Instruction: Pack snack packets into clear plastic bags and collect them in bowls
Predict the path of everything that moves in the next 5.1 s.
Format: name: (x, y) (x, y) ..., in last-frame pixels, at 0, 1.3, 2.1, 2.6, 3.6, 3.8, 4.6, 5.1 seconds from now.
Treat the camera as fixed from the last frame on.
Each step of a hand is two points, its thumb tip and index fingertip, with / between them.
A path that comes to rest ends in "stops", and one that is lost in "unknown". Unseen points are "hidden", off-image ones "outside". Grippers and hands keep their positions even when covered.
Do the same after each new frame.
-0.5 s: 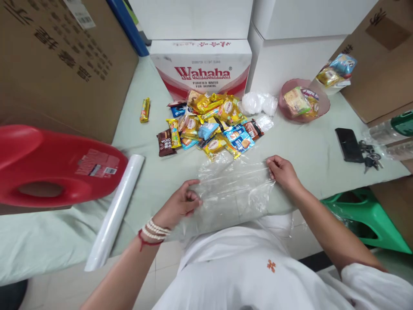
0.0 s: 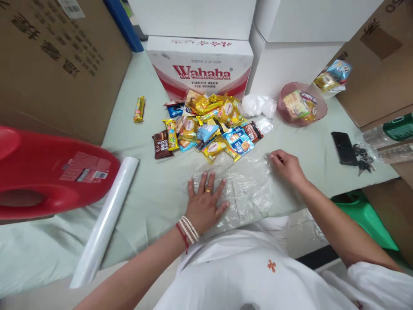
clear plastic bag: (239, 191) (234, 197) (235, 195) (233, 189) (228, 181) (226, 185) (242, 182) (247, 184)
light blue snack packet: (208, 131) (230, 173) (233, 188) (231, 186) (231, 186) (231, 186) (238, 185) (245, 184)
left hand: (227, 201)/(226, 181) (231, 208)/(218, 177) (215, 210)/(211, 180) (203, 212)/(205, 215) (200, 185)/(194, 166) (200, 185)/(200, 185) (230, 190)/(236, 186) (236, 194)/(244, 188)
right hand: (272, 155)/(271, 158) (245, 175)/(233, 171) (242, 200)/(234, 180) (265, 198)/(261, 200) (229, 163)/(229, 164) (230, 171)/(230, 170) (242, 200)/(232, 197) (259, 182)/(260, 175)

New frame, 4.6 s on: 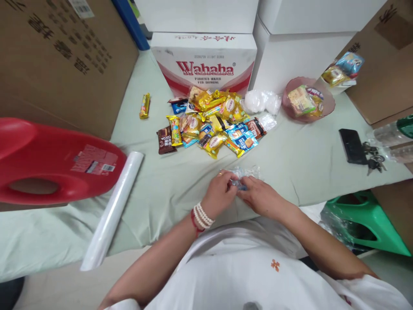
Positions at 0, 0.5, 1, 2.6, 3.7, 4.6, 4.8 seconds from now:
clear plastic bag: (243, 178) (247, 181) (219, 181) hidden (316, 91) stops
light blue snack packet: (239, 182) (246, 181) (220, 180) hidden (316, 91) stops
clear plastic bag: (268, 121) (268, 121) (268, 121) (268, 121) (268, 121) (279, 114) (278, 110)
left hand: (230, 186)/(237, 182) (237, 190)/(245, 185) (228, 199)/(234, 197) unknown
right hand: (243, 197)/(233, 194) (260, 179)/(262, 172) (222, 178)/(220, 180) unknown

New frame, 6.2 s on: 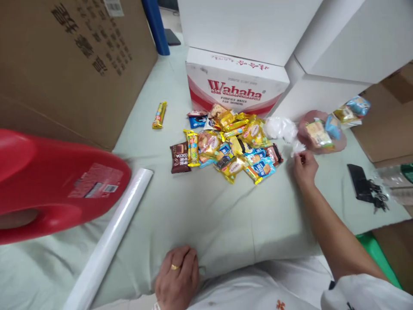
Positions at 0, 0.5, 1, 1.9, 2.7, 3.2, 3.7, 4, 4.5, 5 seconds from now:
clear plastic bag: (297, 149) (289, 212) (288, 200) (279, 204) (278, 221) (271, 210) (268, 207) (265, 210) (266, 206) (269, 207)
left hand: (190, 251)/(196, 251) (277, 221)/(266, 217) (278, 206)/(267, 206) (271, 201)/(262, 198) (271, 205)/(267, 201) (267, 202)/(264, 202) (258, 204)/(253, 190) (256, 193)/(252, 193) (251, 188)/(243, 190) (252, 187)/(244, 191)
right hand: (295, 156)/(297, 158) (289, 212)/(286, 211) (304, 201)/(297, 202) (285, 207)/(281, 208) (288, 210)/(285, 209) (270, 204)/(269, 200) (282, 205)/(279, 207) (277, 218)/(272, 214) (275, 211)/(272, 205) (290, 203)/(275, 209)

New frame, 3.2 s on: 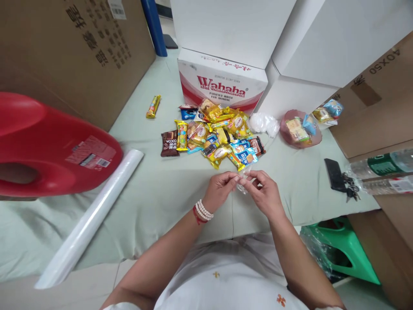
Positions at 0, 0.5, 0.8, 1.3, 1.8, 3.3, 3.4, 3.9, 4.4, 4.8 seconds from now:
clear plastic bag: (243, 181) (241, 180) (238, 182) (240, 180) (241, 180) (245, 185) (248, 189) (242, 189) (245, 203) (244, 195)
left hand: (241, 177)/(241, 181) (235, 180)/(232, 170) (234, 172)/(232, 174) (229, 166)/(224, 171) (229, 163)/(224, 171) (226, 172)/(220, 176) (232, 181)/(224, 183) (242, 196)/(235, 188) (222, 189)/(215, 180) (222, 174)/(219, 185)
right hand: (244, 179)/(245, 178) (255, 181)/(254, 184) (250, 192)/(246, 188) (250, 188)/(249, 184) (262, 180)/(253, 189) (267, 199)/(268, 189) (261, 200)/(262, 186) (246, 188)/(240, 189) (260, 193)/(259, 182) (261, 173)/(259, 177)

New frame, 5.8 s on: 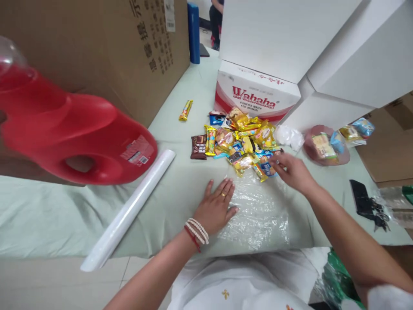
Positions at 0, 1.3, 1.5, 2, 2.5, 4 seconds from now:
clear plastic bag: (257, 209) (262, 222) (261, 220) (256, 216) (265, 203) (281, 206)
red and white snack packet: hidden (262, 206) (260, 207) (261, 205) (261, 205) (272, 204)
left hand: (238, 208)/(237, 186) (237, 216)/(235, 193) (235, 215)/(234, 193) (219, 250)/(234, 232) (230, 188)/(226, 188) (259, 207)/(263, 205)
right hand: (271, 163)/(265, 163) (262, 208)/(255, 196) (258, 208)/(251, 196) (283, 253)/(275, 237) (281, 196)/(278, 197) (269, 223)/(259, 217)

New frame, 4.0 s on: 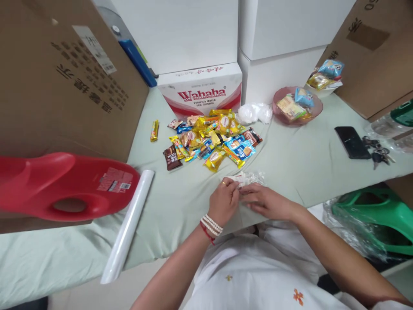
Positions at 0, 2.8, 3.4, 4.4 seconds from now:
clear plastic bag: (247, 181) (283, 93) stops
red and white snack packet: (244, 183) (283, 93) stops
clear plastic bag: hidden (264, 122) (241, 167) (243, 166)
left hand: (235, 190)/(242, 186) (198, 212)/(202, 209) (232, 172)/(230, 175) (216, 167)/(214, 168)
right hand: (248, 200)/(238, 198) (265, 128)/(264, 135) (248, 176)/(248, 179) (282, 172)/(286, 171)

